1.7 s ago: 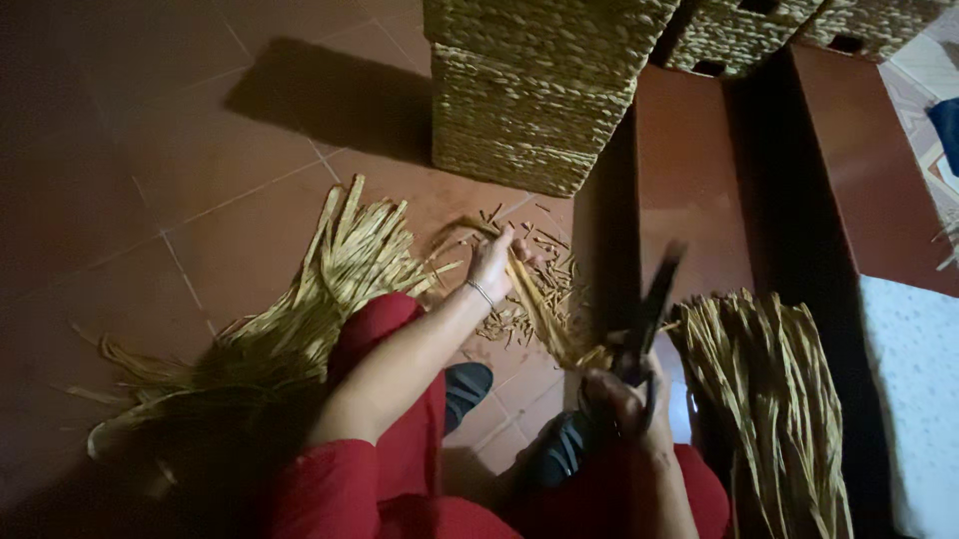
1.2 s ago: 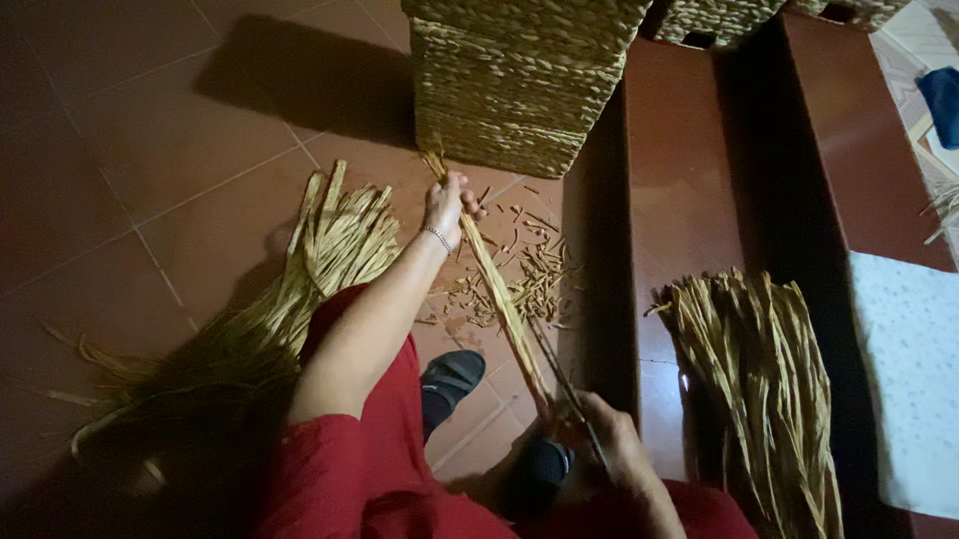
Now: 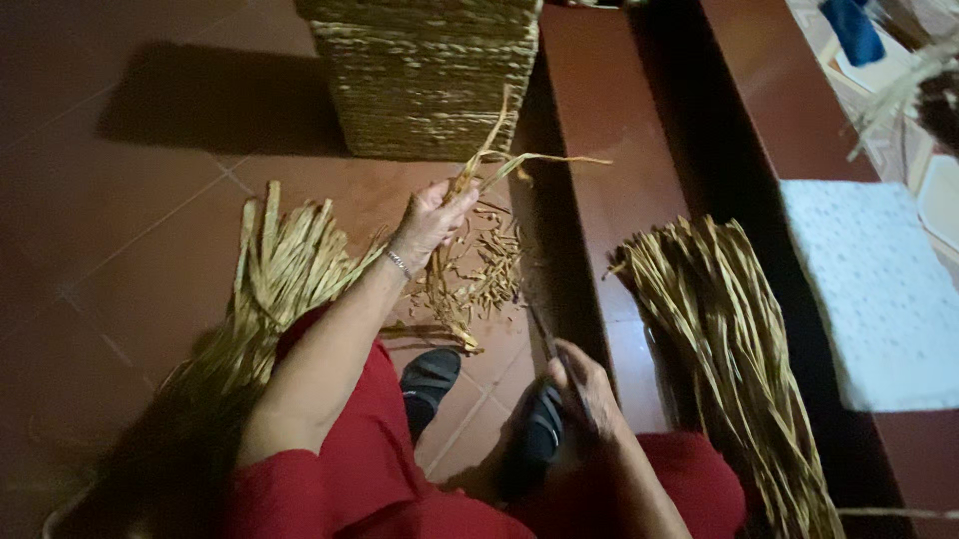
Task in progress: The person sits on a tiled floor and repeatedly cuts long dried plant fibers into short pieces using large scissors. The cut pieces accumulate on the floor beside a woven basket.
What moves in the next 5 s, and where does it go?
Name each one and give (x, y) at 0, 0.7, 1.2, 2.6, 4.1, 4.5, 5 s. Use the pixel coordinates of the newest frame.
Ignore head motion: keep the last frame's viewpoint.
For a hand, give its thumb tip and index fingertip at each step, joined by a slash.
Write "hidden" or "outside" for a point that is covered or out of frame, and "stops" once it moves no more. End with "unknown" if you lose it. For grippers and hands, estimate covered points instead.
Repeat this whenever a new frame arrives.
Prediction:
large black scissors: (559, 359) (593, 297) (567, 316) (580, 302) (600, 300) (611, 296) (620, 298)
small bunch of dried fiber strips: (442, 240) (459, 259) (458, 254) (476, 274) (473, 274) (514, 297) (541, 312)
left hand: (472, 194)/(476, 196) (494, 248)/(501, 245) (474, 202)/(498, 218) (505, 250)/(523, 263) (499, 245)/(515, 262) (542, 289)/(562, 266) (547, 318)/(577, 275)
right hand: (553, 362)/(554, 343) (612, 307)/(570, 301) (583, 319)/(546, 324) (601, 319)/(552, 297) (609, 306)/(571, 302) (570, 296)/(586, 278) (575, 297)/(589, 287)

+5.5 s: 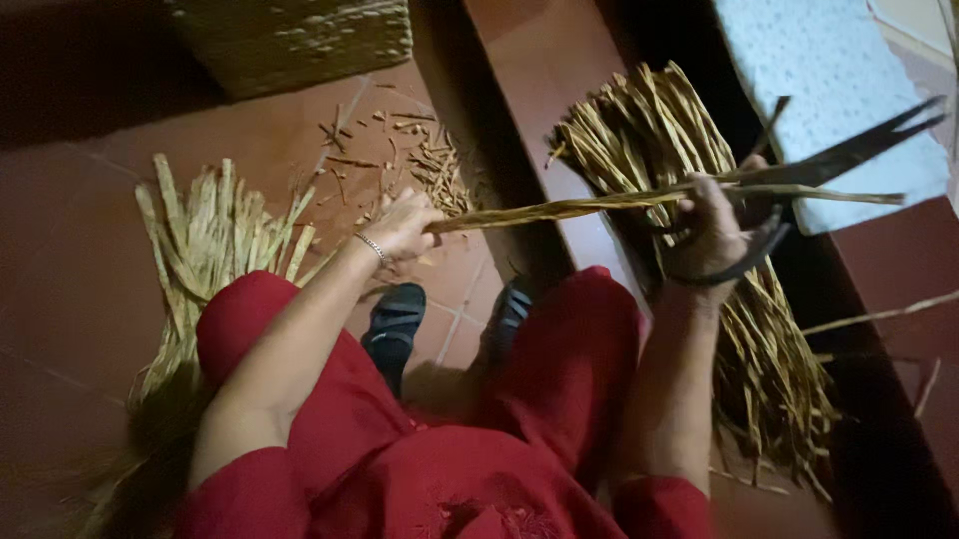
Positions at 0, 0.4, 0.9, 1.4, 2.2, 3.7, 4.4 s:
large black scissors: (779, 187) (881, 376) (864, 473) (836, 509) (746, 466) (465, 123) (432, 112)
small bunch of dried fiber strips: (614, 202) (683, 274) (753, 303) (722, 298) hidden hidden hidden
left hand: (427, 240)/(439, 226) (505, 183)/(513, 182) (688, 164)/(696, 161) (647, 168)/(663, 158) (639, 251)/(672, 229) (226, 302)/(232, 295) (302, 290)/(291, 282)
right hand: (702, 183)/(742, 161) (850, 337)/(878, 331) (839, 431)/(850, 433) (830, 477)/(824, 483) (733, 472)/(763, 467) (497, 97)/(455, 130) (451, 95)/(419, 128)

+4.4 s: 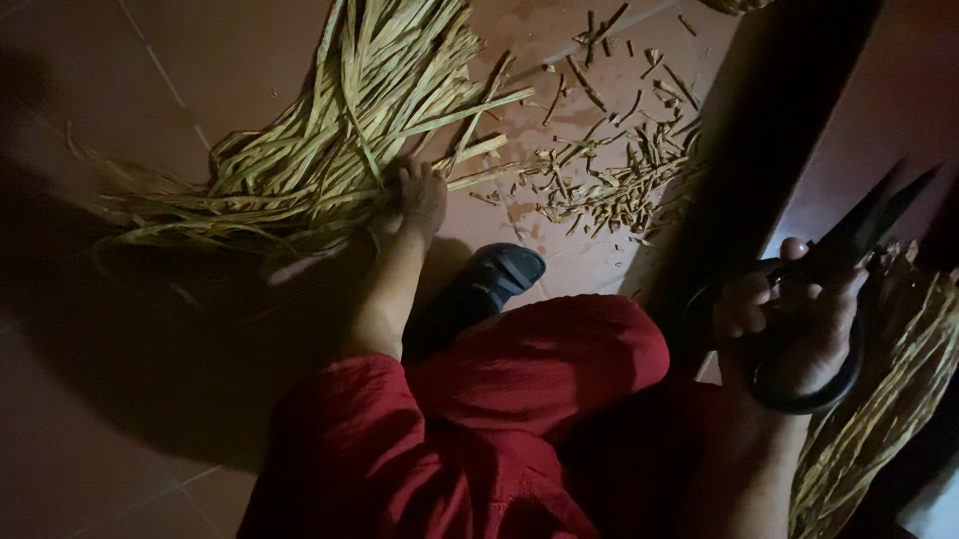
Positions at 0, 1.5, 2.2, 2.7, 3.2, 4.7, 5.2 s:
large black scissors: (824, 269) (808, 297) (790, 283) (754, 282) (754, 292) (748, 301) (733, 278)
small bunch of dried fiber strips: (382, 192) (616, 243) (675, 278) (649, 277) (659, 282) (637, 260) (633, 251)
left hand: (443, 182)/(437, 163) (669, 244)/(705, 182) (707, 334)/(731, 329) (638, 340)/(662, 337) (668, 335)/(636, 324) (677, 245)/(689, 223) (684, 232)/(682, 228)
right hand: (871, 282)/(789, 266) (757, 271)/(781, 262) (749, 262)/(758, 248) (719, 254)/(721, 268) (714, 267)/(714, 264) (694, 280)/(697, 265) (669, 269)/(692, 254)

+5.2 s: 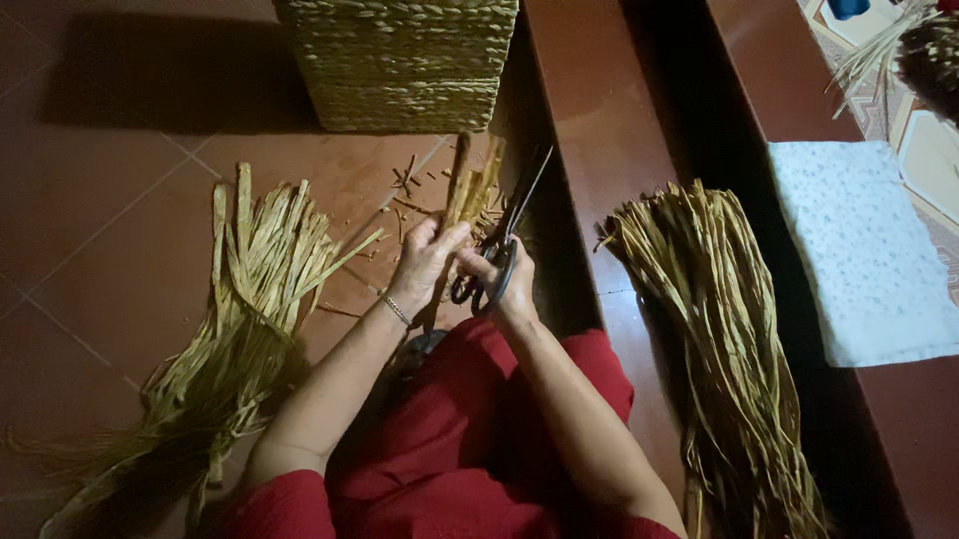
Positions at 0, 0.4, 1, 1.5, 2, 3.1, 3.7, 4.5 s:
large black scissors: (506, 235) (506, 222) (502, 225) (526, 225) (474, 240) (477, 239) (475, 237) (530, 225)
small bunch of dried fiber strips: (442, 255) (423, 243) (417, 248) (421, 249) (417, 248) (418, 248) (414, 250) (423, 258)
left hand: (462, 227)/(464, 227) (442, 224)/(436, 226) (437, 233)/(429, 242) (442, 235)/(432, 228) (436, 217)/(434, 216) (440, 221)/(437, 224) (436, 226)/(434, 229) (440, 237)/(438, 240)
right hand: (464, 249)/(478, 237) (514, 229)/(487, 240) (508, 235)/(488, 242) (532, 234)/(498, 241) (486, 248)/(465, 252) (483, 247)/(462, 243) (488, 246)/(464, 259) (491, 232)/(508, 219)

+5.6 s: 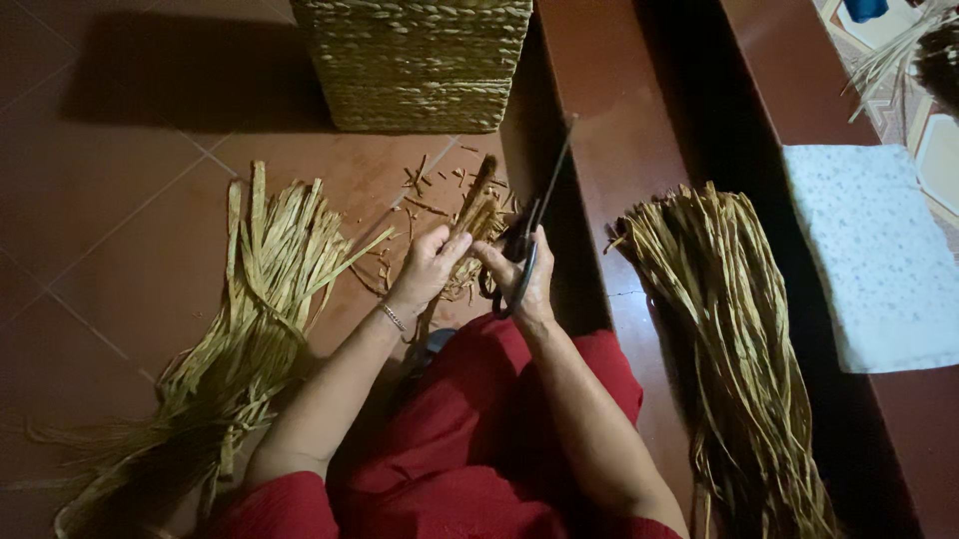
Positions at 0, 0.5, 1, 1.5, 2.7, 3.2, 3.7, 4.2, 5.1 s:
large black scissors: (530, 229) (500, 225) (502, 224) (539, 217) (551, 222) (578, 222) (627, 225) (704, 258) (698, 326)
small bunch of dried fiber strips: (444, 255) (432, 244) (436, 247) (438, 251) (444, 267) (436, 267) (453, 229) (477, 219) (462, 234)
left hand: (465, 235)/(458, 253) (449, 224)/(444, 232) (453, 229)/(444, 243) (455, 236)/(449, 250) (468, 256)/(472, 238) (433, 282)/(458, 276) (365, 206)/(376, 202) (339, 170)/(351, 170) (285, 80)/(308, 78)
right hand: (479, 245)/(500, 228) (500, 237)/(494, 226) (501, 236)/(496, 228) (528, 222)/(508, 230) (505, 231)/(529, 211) (531, 227)/(564, 204) (577, 224)/(612, 203) (661, 244)/(695, 229) (656, 325)/(680, 312)

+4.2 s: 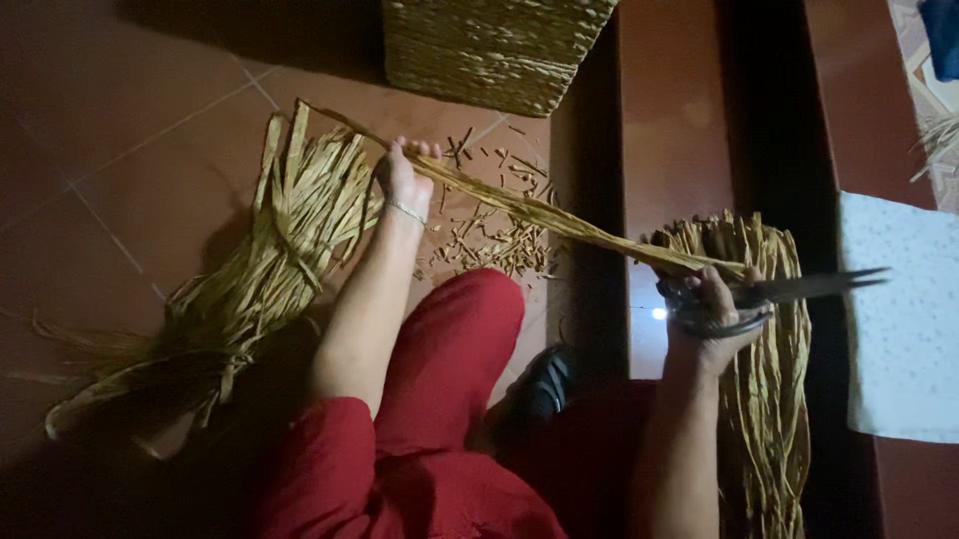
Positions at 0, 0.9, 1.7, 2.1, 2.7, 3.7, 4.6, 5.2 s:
large black scissors: (752, 295) (719, 359) (611, 310) (611, 304) (636, 302) (631, 302) (593, 298) (619, 298)
small bunch of dried fiber strips: (524, 208) (505, 220) (514, 201) (521, 216) (521, 221) (515, 235) (527, 230) (525, 240)
left hand: (390, 129)/(404, 131) (359, 24)/(381, 27) (579, 180)/(573, 188) (587, 211)/(578, 216) (584, 207)/(580, 220) (572, 217)/(571, 229) (575, 188)/(596, 207) (569, 225)/(582, 236)
right hand: (710, 272)/(749, 264) (676, 350)/(703, 342) (623, 316)/(591, 298) (626, 313)/(583, 307) (659, 317)/(605, 314) (648, 318)/(601, 304) (633, 313)/(560, 294) (650, 303)/(586, 294)

